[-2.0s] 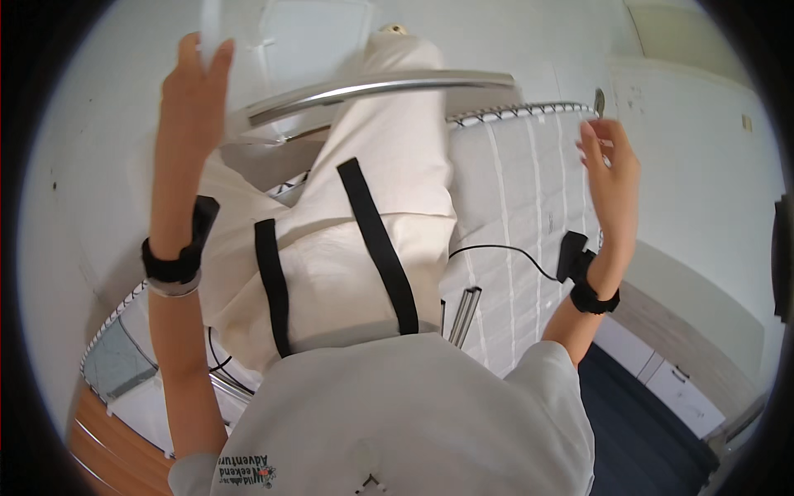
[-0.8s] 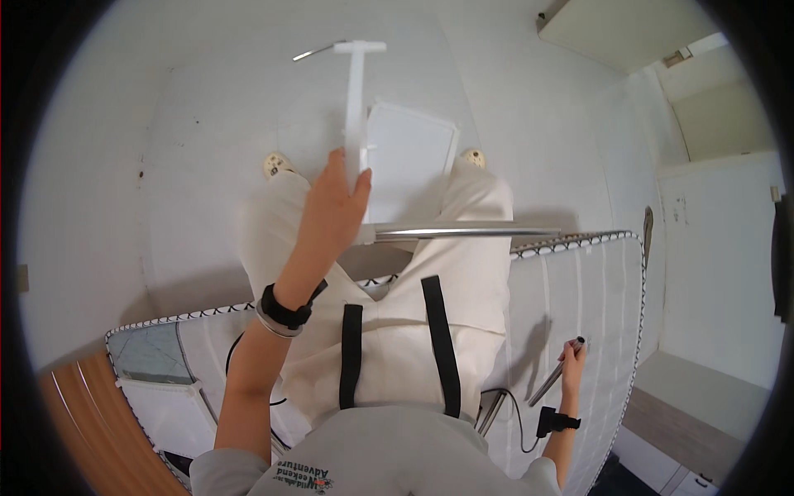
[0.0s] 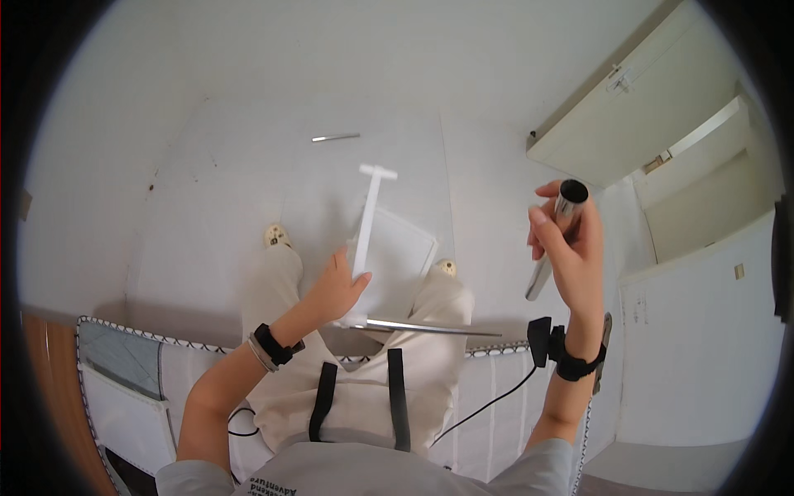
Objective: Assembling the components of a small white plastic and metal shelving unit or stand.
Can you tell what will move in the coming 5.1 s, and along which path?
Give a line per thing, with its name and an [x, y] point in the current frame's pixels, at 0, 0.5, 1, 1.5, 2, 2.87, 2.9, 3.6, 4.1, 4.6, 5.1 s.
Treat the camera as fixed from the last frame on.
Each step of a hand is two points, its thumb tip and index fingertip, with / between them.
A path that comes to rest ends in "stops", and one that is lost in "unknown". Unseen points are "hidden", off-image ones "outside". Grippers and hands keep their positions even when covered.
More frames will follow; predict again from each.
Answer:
white plastic shelf with metal legs: [363, 244] [359, 252] [353, 258] [354, 260] [353, 260] [356, 261] [355, 262] [362, 266] [358, 272] [355, 276] [350, 275]
shiny metal tube: [556, 236] [485, 172] [450, 198] [463, 200] [446, 202] [447, 206] [448, 207] [453, 209] [448, 195] [417, 209] [406, 215]
shiny metal tube: hidden hidden hidden hidden hidden hidden hidden hidden [201, 448] [201, 448] [221, 468]
left hand: [365, 273]/[344, 245] [385, 199]/[374, 165] [379, 176]/[374, 173] [384, 178]/[378, 180] [381, 178]/[376, 182] [382, 182]/[379, 184] [383, 183]/[380, 185] [390, 186]/[387, 186] [374, 198]/[367, 187] [261, 293]/[257, 289] [201, 426]/[193, 424]
right hand: [535, 212]/[539, 197] [433, 158]/[439, 155] [409, 187]/[413, 189] [419, 189]/[423, 189] [403, 190]/[406, 192] [401, 194]/[404, 196] [401, 192]/[404, 194] [408, 203]/[408, 203] [445, 227]/[419, 209] [410, 302]/[413, 288] [378, 285]/[396, 262]

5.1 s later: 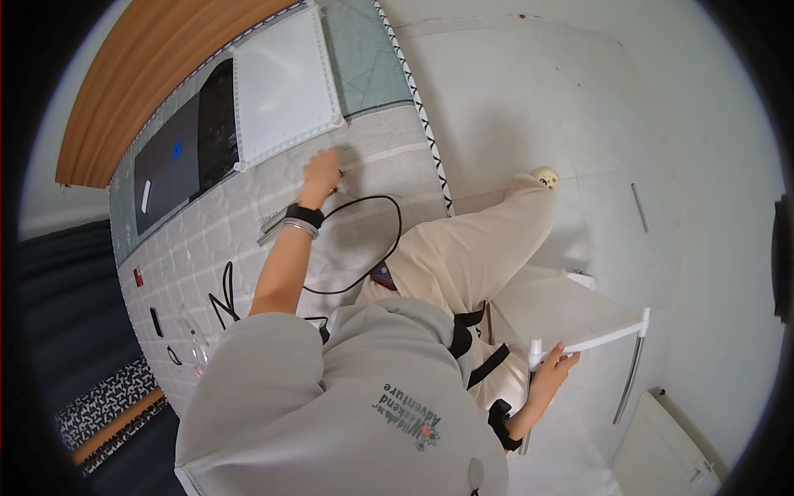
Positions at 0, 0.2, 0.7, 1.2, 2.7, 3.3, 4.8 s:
white plastic shelf with metal legs: [561, 310] [564, 313] [567, 325] [605, 340] [576, 311] [580, 320] [590, 308]
shiny metal tube: [630, 379] [631, 382] [633, 382] [645, 397] [626, 372] stops
shiny metal tube: [298, 206] [304, 200] [409, 129] [551, 369] [439, 447] stops
left hand: [336, 169]/[332, 157] [327, 185]/[325, 173] [438, 134]/[460, 117] [568, 405]/[581, 424] [614, 325]/[623, 280] [609, 324]/[608, 307] [612, 320]/[610, 307]
right hand: [561, 345]/[576, 348] [562, 350]/[574, 354] [553, 355]/[572, 354] [550, 376]/[576, 376] [469, 429]/[474, 432] [519, 424]/[514, 417] [521, 386]/[515, 380]

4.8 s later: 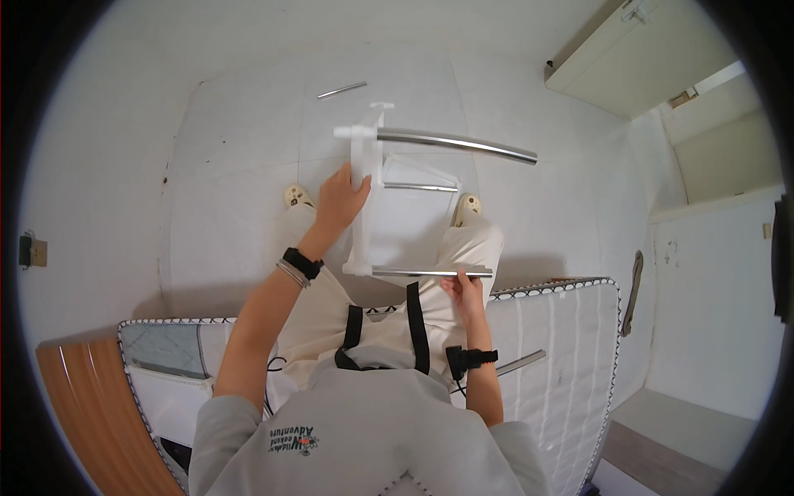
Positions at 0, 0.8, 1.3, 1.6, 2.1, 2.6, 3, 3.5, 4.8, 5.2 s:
white plastic shelf with metal legs: [366, 196] [368, 208] [349, 176] [355, 189] [350, 193] [338, 161] [341, 171] [359, 171] [376, 194] [373, 182]
shiny metal tube: [458, 144] [463, 168] [433, 197] [448, 248] [437, 269] [463, 234] [460, 237] [461, 250] [423, 270] [408, 264]
shiny metal tube: [511, 366] [511, 366] [511, 366] [511, 366] [511, 366] [511, 366] [511, 366] [511, 366] [519, 395] [543, 293]
left hand: [369, 176]/[352, 180] [361, 217]/[355, 204] [343, 130]/[336, 134] [354, 130]/[343, 127] [357, 127]/[347, 126] [298, 54]/[287, 55] [303, 82]/[299, 71] [344, 80]/[341, 53] [361, 243]/[368, 221] [372, 234]/[380, 206]
right hand: [461, 267]/[456, 270] [432, 177]/[440, 159] [404, 211]/[409, 190] [406, 234]/[408, 208] [409, 255]/[397, 237] [444, 248]/[436, 235] [446, 245]/[442, 242] [451, 258]/[444, 251] [526, 383]/[531, 390] [530, 276]/[539, 260]

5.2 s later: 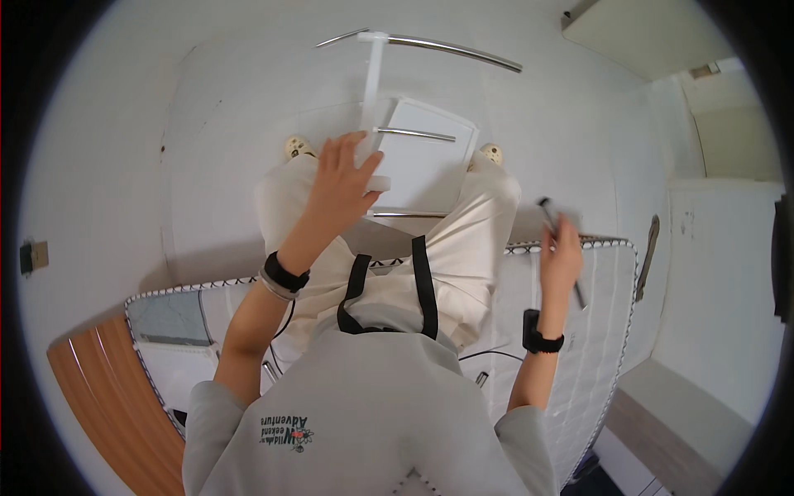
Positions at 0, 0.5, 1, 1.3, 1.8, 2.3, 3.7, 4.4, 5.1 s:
shiny metal tube: [412, 215] [405, 212] [394, 211] [393, 212] [392, 212] [392, 214] [396, 216] [402, 216] [429, 222]
shiny metal tube: [563, 253] [470, 189] [460, 191] [454, 194] [458, 190] [458, 190] [467, 193] [464, 195] [460, 186]
left hand: [371, 181]/[378, 149] [374, 191]/[385, 164] [374, 156]/[366, 124] [374, 135]/[353, 128] [374, 141]/[357, 137] [377, 144]/[363, 139] [387, 146]/[371, 146] [381, 146]/[361, 133] [374, 136]/[351, 137]
right hand: [548, 231]/[558, 214] [436, 191]/[426, 172] [410, 199]/[413, 176] [399, 195]/[404, 174] [397, 196]/[405, 179] [395, 198]/[410, 185] [415, 193]/[420, 191] [443, 196]/[431, 181] [579, 340]/[579, 320]

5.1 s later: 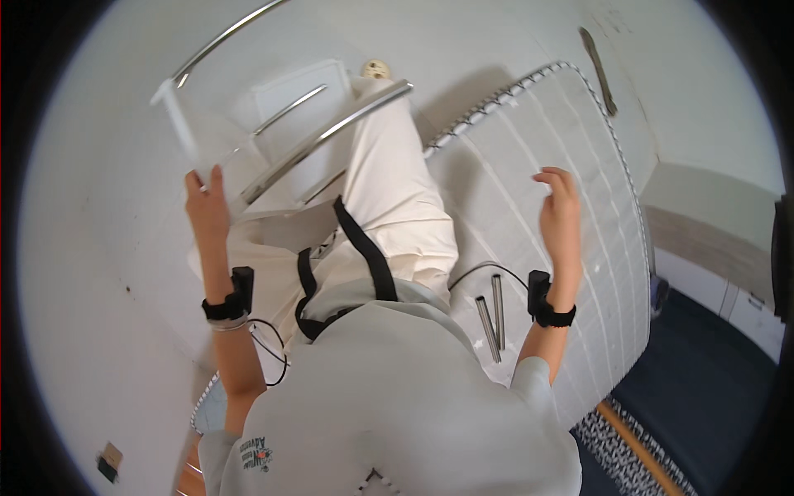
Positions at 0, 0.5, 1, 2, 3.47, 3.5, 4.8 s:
white plastic shelf with metal legs: [213, 155] [205, 160] [223, 154] [142, 59] [171, 125] [173, 126] [230, 104]
shiny metal tube: [323, 187] [289, 205] [292, 210] hidden hidden hidden hidden
shiny metal tube: [325, 134] [322, 141] [357, 100] hidden hidden hidden hidden
left hand: [215, 165]/[205, 179] [192, 228]/[206, 218] [200, 241]/[210, 235] [128, 157]/[150, 118] [130, 204]/[133, 186] [129, 202]/[133, 183] [155, 174]/[179, 159]
right hand: [555, 199]/[541, 178] [216, 186]/[230, 150] [243, 153]/[239, 134] [212, 110]/[218, 53] [286, 88]/[291, 86] [289, 88]/[295, 87] [337, 83]/[336, 84]

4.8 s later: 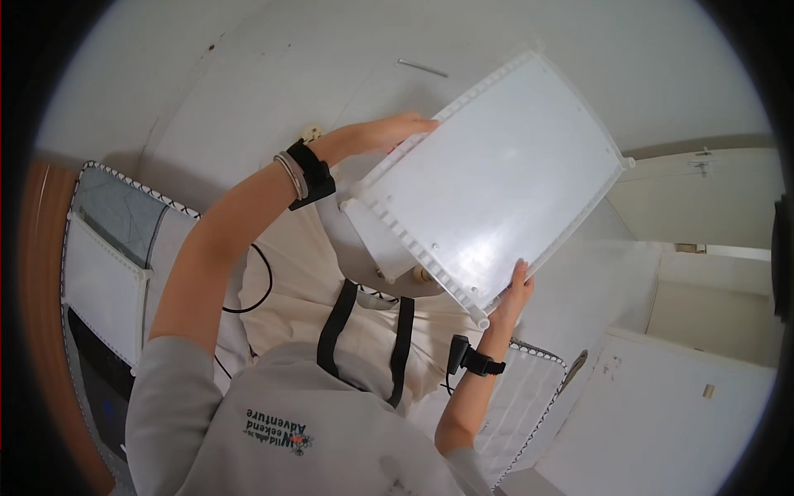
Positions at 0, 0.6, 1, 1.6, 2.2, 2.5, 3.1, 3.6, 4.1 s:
white plastic shelf with metal legs: [496, 186] [452, 203] [436, 210] [505, 194] [538, 220] [534, 222] [521, 206] [495, 184] [450, 184]
white plastic shelf tray: [387, 242] [387, 242] [387, 242] [387, 242] [415, 221] [406, 206] [403, 202] [403, 202] hidden
left hand: [439, 124]/[432, 135] [411, 166]/[417, 154] [397, 177]/[396, 164] [435, 123]/[424, 123] [377, 200]/[366, 200] [372, 182]/[359, 185] [450, 132]/[453, 143] [445, 121]/[445, 132] [386, 156]/[364, 163]
right hand: [522, 261]/[515, 256] [468, 260]/[458, 258] [460, 258]/[451, 262] [521, 247]/[509, 240] [541, 267]/[538, 272] [539, 270]/[534, 277] [535, 250]/[529, 257] [531, 244]/[519, 237] [499, 216]/[491, 217]

